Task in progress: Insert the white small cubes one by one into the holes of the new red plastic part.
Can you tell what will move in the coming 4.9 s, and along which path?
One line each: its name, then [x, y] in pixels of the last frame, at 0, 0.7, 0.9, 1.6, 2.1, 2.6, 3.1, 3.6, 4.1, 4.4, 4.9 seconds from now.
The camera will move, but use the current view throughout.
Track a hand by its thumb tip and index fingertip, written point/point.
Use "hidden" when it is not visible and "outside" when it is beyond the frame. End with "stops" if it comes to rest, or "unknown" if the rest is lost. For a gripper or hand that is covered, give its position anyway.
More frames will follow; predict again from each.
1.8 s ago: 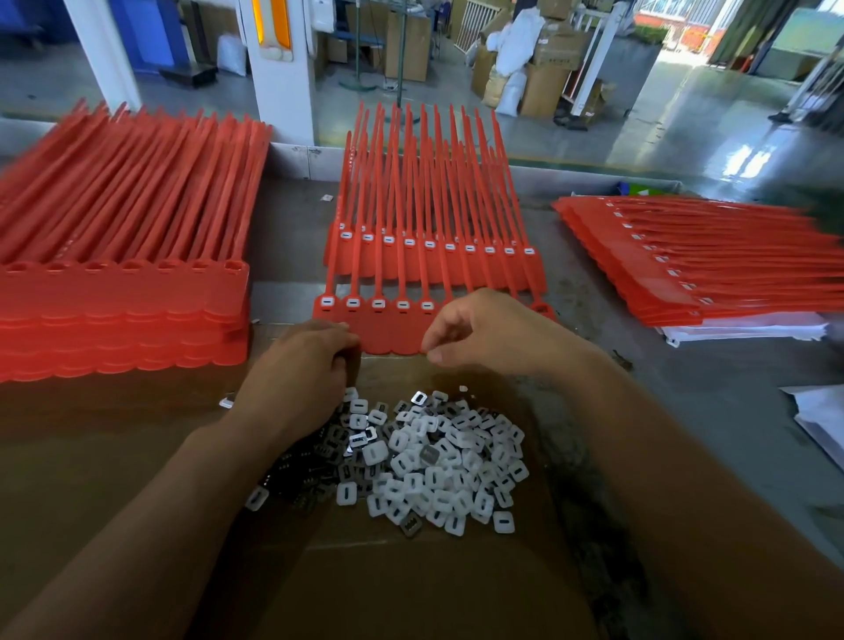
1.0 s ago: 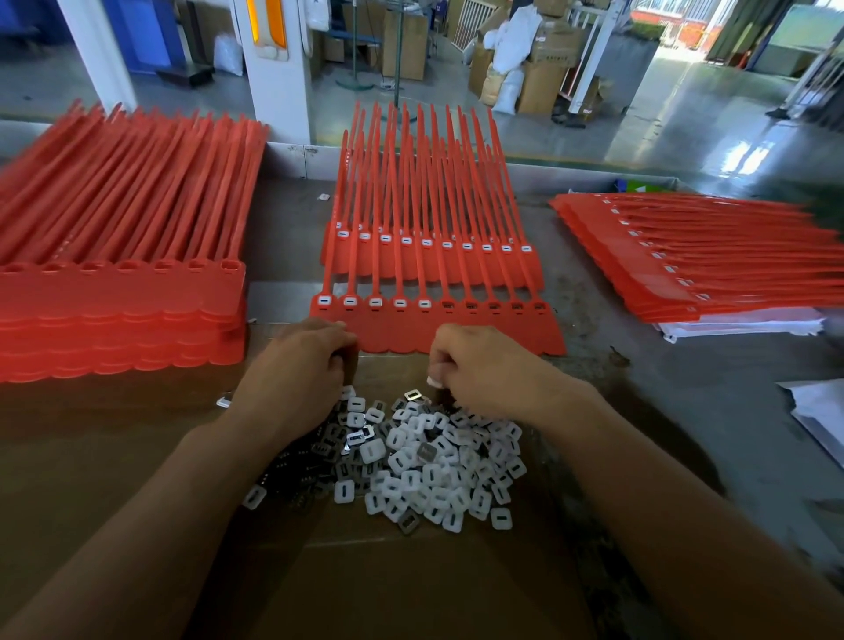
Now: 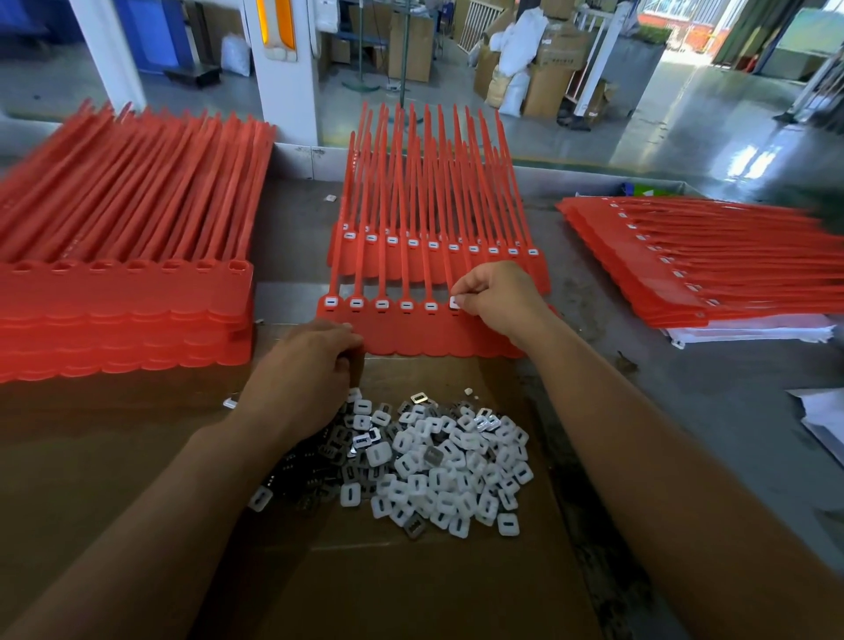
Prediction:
small white square insert: hidden hidden hidden hidden hidden hidden [453, 386] [492, 311] [477, 307] stops
right hand: [452, 295]/[448, 292] [450, 304]/[447, 299] [454, 301]/[451, 292] [449, 348]/[448, 340] [458, 409]/[444, 401] [453, 413]/[429, 397] [456, 388]/[460, 386] [490, 305]/[488, 303] [476, 298]/[472, 307] [475, 300]/[469, 305] [475, 306]/[476, 305]

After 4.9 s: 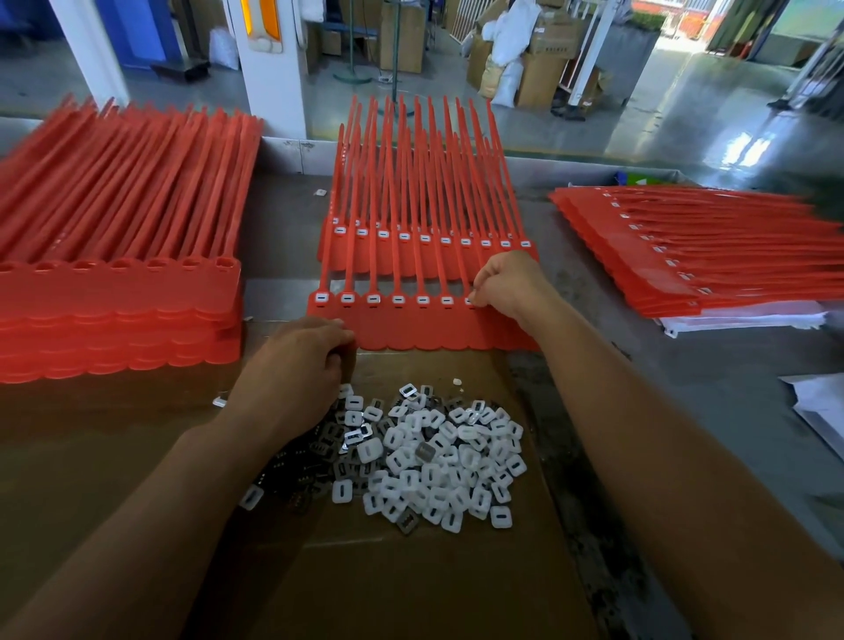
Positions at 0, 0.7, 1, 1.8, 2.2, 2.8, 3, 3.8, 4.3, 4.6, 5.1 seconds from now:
small white square insert: hidden [455, 415] [454, 412] [453, 393] [452, 379] [494, 300] stops
small white square insert: hidden hidden hidden hidden hidden hidden hidden hidden [469, 418] [468, 416] [508, 317]
right hand: [467, 299]/[469, 298] [448, 414]/[443, 403] [443, 414]/[448, 407] [448, 395]/[430, 388] [449, 371]/[434, 371] [487, 295]/[484, 293] [488, 297]/[484, 296] [488, 303]/[488, 290] [457, 399]/[460, 394] [452, 418]/[460, 413] [500, 316]/[506, 314]

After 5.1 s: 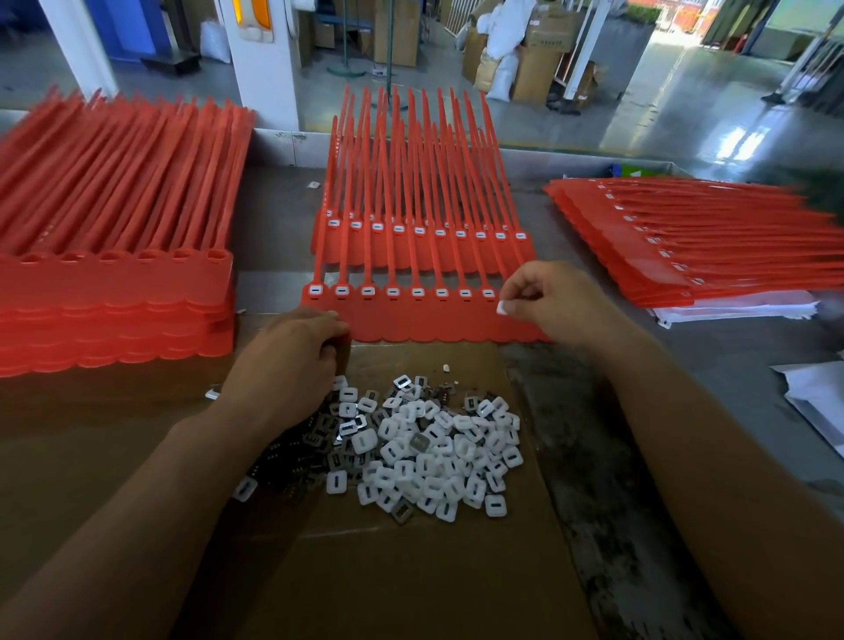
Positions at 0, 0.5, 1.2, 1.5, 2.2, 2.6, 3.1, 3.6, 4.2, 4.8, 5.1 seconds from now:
small white square insert: [502, 307] [511, 291] stops
small white square insert: hidden hidden hidden [485, 406] [481, 407] [496, 338] [534, 291] [533, 292] [533, 293] [539, 278] [539, 278]
left hand: [322, 336]/[347, 312] [324, 336]/[347, 313] [323, 337]/[346, 314] [322, 337]/[347, 314] [322, 336]/[345, 313] [323, 336]/[346, 312] [322, 336]/[347, 313] [322, 337]/[347, 311] [324, 337]/[347, 313] [323, 339]/[348, 314] [331, 332]/[349, 294]
right hand: [494, 307]/[500, 305] [508, 287]/[505, 286] [507, 298]/[511, 279] [502, 292]/[507, 278] [473, 415]/[475, 400] [489, 343]/[489, 335] [527, 291]/[524, 283] [527, 296]/[524, 282] [528, 297]/[535, 280] [525, 316]/[534, 308] [526, 302]/[530, 295]

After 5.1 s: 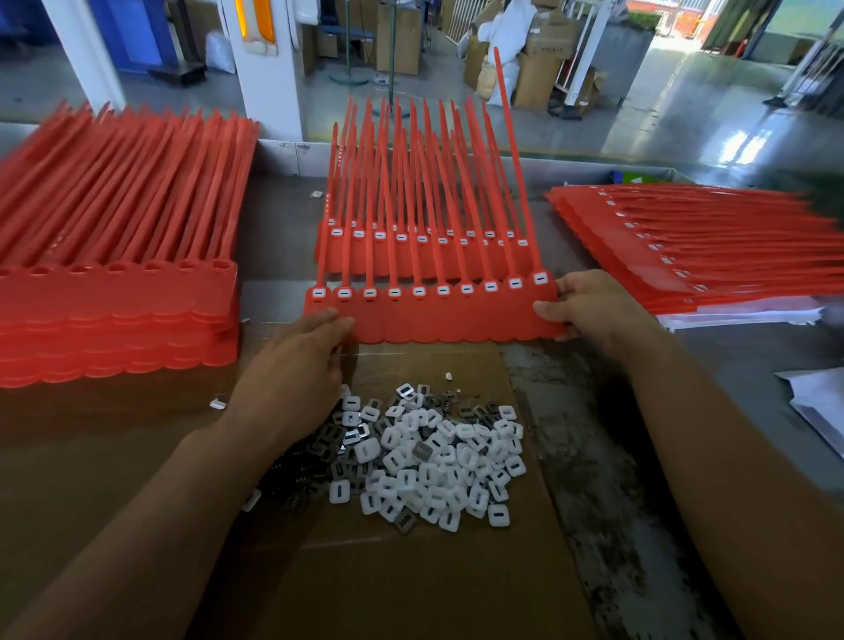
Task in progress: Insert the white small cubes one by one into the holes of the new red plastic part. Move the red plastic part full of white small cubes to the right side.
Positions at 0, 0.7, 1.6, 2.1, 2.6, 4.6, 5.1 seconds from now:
red plastic seal tie sheet: [425, 302] [418, 267] [419, 264] [422, 254] [422, 238] [426, 247] [426, 247]
red plastic seal tie sheet: [112, 260] [112, 260] [112, 260] [112, 260] [112, 260] [100, 249] [320, 246]
right hand: [528, 309]/[532, 302] [513, 273]/[530, 270] [487, 283]/[515, 231] [513, 261]/[512, 229] [503, 262]/[506, 240] [218, 271]/[198, 248] [454, 275]/[435, 236]

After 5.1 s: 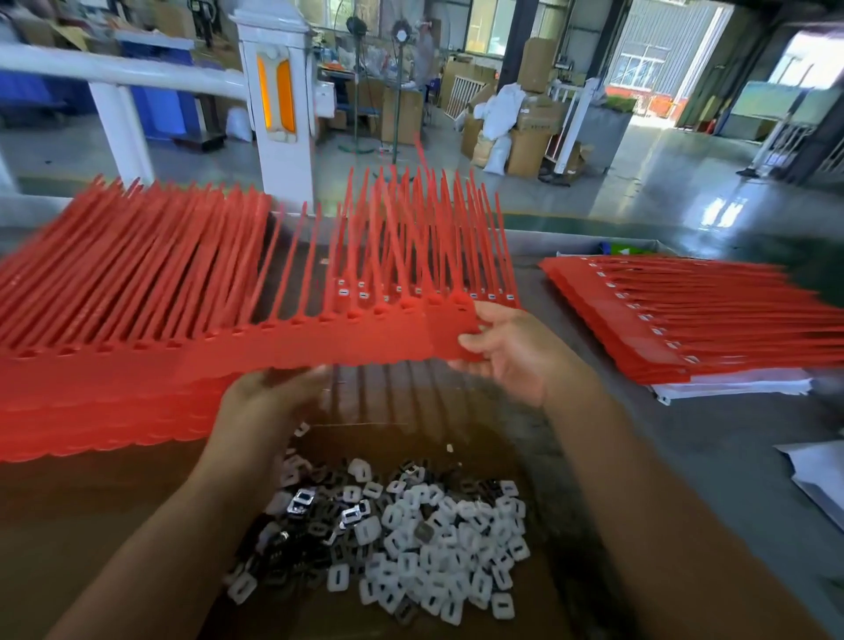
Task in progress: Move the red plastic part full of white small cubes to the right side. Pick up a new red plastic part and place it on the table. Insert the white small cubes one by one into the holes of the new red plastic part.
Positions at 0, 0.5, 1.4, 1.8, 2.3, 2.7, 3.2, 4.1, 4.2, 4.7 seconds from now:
red plastic seal tie sheet: [330, 322] [431, 356] [429, 376] stops
small metal clip: hidden hidden hidden hidden [400, 466] [403, 440] [383, 403] [318, 369] stops
left hand: [333, 375]/[340, 376] [310, 391]/[321, 338] [314, 409]/[330, 383] [308, 417]/[356, 390] [313, 420]/[357, 394] [322, 416]/[361, 393] [328, 422]/[363, 399] [338, 421]/[372, 400] stops
right hand: [455, 346]/[437, 308] [536, 398]/[517, 354] [533, 393]/[539, 365] [416, 431]/[407, 426] [393, 456]/[394, 448] [409, 434]/[404, 437] [374, 395]/[371, 400] [322, 361]/[317, 363] [324, 361]/[320, 364] [325, 367]/[323, 370]

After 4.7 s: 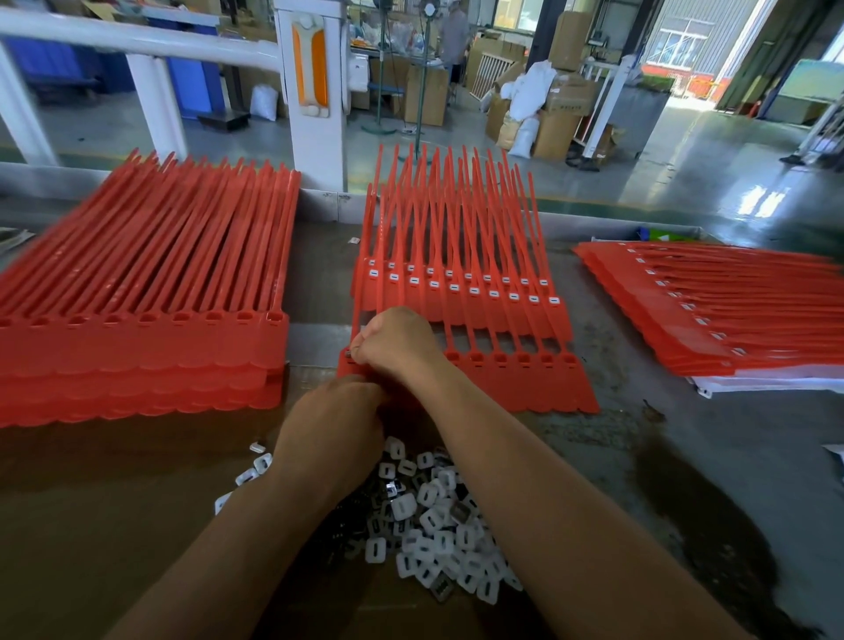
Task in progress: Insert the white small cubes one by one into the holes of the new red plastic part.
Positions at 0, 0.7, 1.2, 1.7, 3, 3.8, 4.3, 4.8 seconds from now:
right hand: [358, 345]/[354, 349] [358, 342]/[353, 339] [354, 339]/[353, 342] [350, 345]/[345, 349] [407, 367]/[363, 361] [383, 451]/[386, 441] [402, 438]/[401, 434] [403, 438]/[395, 432]

